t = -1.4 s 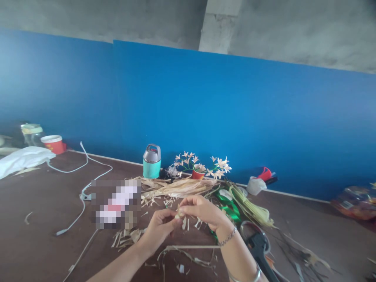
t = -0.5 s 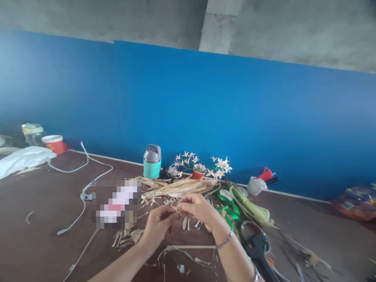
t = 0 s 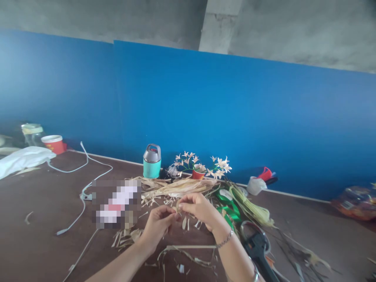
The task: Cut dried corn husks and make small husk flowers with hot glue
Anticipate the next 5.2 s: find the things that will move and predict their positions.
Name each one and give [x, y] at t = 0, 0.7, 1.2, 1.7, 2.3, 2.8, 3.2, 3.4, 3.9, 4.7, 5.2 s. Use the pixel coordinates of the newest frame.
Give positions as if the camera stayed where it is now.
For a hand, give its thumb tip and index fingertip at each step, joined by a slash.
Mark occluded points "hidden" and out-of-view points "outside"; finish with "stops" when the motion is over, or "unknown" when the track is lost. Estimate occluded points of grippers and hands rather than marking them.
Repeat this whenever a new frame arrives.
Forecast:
small corn husk flower: [178, 210] [179, 208] [178, 206] [175, 204] [175, 203] [179, 207] stops
black hot glue gun: [258, 249] [258, 249] [262, 260] [256, 249] [210, 213] [193, 228] stops
right hand: [180, 206]/[178, 208] [199, 189]/[197, 194] [260, 239]/[257, 244] [267, 273]/[266, 260] [205, 218]/[203, 220] [191, 233]/[188, 234] [191, 233]/[187, 231] [192, 234]/[184, 226] [192, 235]/[184, 221] [193, 235]/[186, 231] [194, 233]/[187, 227]

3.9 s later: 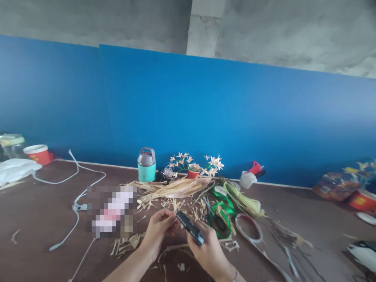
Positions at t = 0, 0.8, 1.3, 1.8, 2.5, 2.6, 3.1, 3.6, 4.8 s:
small corn husk flower: [176, 208] [176, 207] [176, 206] [168, 201] [167, 202] [167, 202] [169, 203] [173, 210] [175, 210]
black hot glue gun: [190, 227] [190, 227] [191, 226] [221, 219] [254, 242] stops
cut corn husk petal: [183, 223] [183, 223] [183, 223] [183, 223] [183, 223] [183, 221] [181, 210] [175, 209] hidden
left hand: [179, 214]/[174, 219] [179, 215]/[175, 220] [179, 214]/[175, 219] [172, 210]/[169, 211] [170, 209]/[168, 211] [171, 209]/[168, 211] [173, 212]/[170, 214] [178, 214]/[174, 219] [181, 214]/[175, 221]
right hand: [191, 233]/[182, 221] [191, 233]/[185, 230] [192, 231]/[185, 226] [228, 233]/[226, 222] [188, 224]/[187, 217] [186, 223]/[186, 217] [185, 213]/[181, 217] [180, 212]/[175, 214] [182, 212]/[178, 215]

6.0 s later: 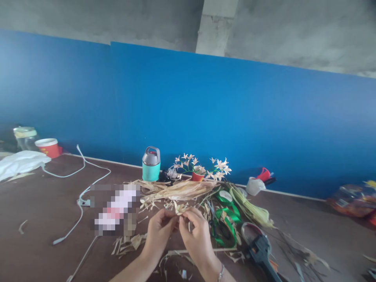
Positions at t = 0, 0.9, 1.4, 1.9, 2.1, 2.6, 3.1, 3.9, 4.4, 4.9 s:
small corn husk flower: [179, 210] [178, 212] [178, 213] [186, 209] [192, 206] [184, 210] [179, 208] [173, 203] [172, 203] [162, 195]
left hand: [180, 217]/[177, 221] [177, 220]/[178, 226] [177, 220]/[178, 225] [180, 224]/[182, 228] [179, 219]/[182, 225] [175, 217]/[179, 214] [175, 218]/[178, 212] [176, 212]/[174, 208] [175, 211]/[172, 207] [166, 205]/[162, 201]
right hand: [183, 217]/[178, 223] [184, 218]/[181, 225] [184, 218]/[181, 223] [189, 214]/[186, 217] [192, 211]/[190, 215] [187, 215]/[184, 218] [184, 219]/[176, 216] [189, 213]/[184, 216] [184, 216]/[184, 227] [170, 241]/[166, 246]

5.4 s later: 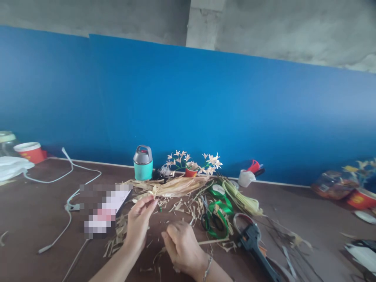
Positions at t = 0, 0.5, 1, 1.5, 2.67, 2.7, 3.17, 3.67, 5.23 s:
small corn husk flower: [154, 193] [162, 198] [170, 209] [173, 208] [175, 211] [175, 211] [173, 209] [168, 203] [169, 205]
black hot glue gun: [253, 244] [253, 244] [253, 244] [253, 244] [253, 244] [253, 244] [253, 244] [253, 244] [206, 218]
left hand: [158, 202]/[154, 198] [165, 207]/[162, 205] [173, 215]/[173, 214] [176, 218]/[173, 216] [176, 218]/[177, 219] [176, 218]/[177, 219] [173, 215]/[173, 218] [169, 209]/[168, 213] [172, 211]/[170, 215]
right hand: [165, 234]/[169, 245] [174, 224]/[170, 231] [175, 218]/[176, 215] [178, 215]/[178, 221] [179, 215]/[184, 203] [179, 216]/[184, 203] [178, 217]/[183, 204] [190, 206]/[190, 219] [200, 221]/[202, 222]

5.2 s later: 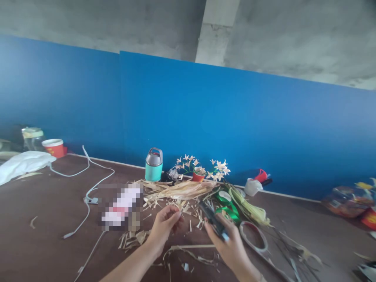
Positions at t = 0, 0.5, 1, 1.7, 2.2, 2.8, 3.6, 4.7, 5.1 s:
black hot glue gun: [214, 221] [197, 228] stops
right hand: [209, 224]/[211, 225] [197, 233]/[193, 232] [198, 234]/[196, 231] [196, 235]/[189, 224] [195, 235]/[190, 230] [196, 235]/[191, 230] [196, 236]/[192, 235] stops

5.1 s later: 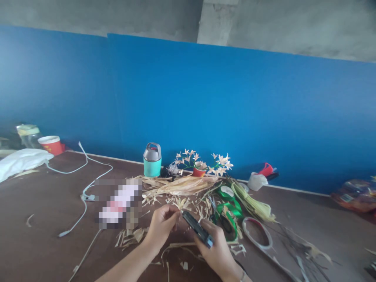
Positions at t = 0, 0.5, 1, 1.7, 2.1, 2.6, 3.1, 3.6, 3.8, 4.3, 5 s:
small corn husk flower: [180, 205] [186, 215] [173, 203] [174, 200] [173, 198] [175, 203] stops
black hot glue gun: [197, 228] [208, 213] [255, 232] [262, 247] stops
left hand: [181, 212]/[180, 217] [184, 218]/[185, 226] [177, 207]/[174, 210] [176, 207]/[174, 210] [175, 205]/[174, 210] [177, 208]/[174, 214] [178, 210]/[175, 217] stops
right hand: [196, 233]/[192, 231] [200, 216]/[199, 217] [263, 254]/[259, 233] [189, 204]/[186, 202] [188, 203]/[183, 204] [183, 203]/[179, 205] [183, 206]/[178, 208] stops

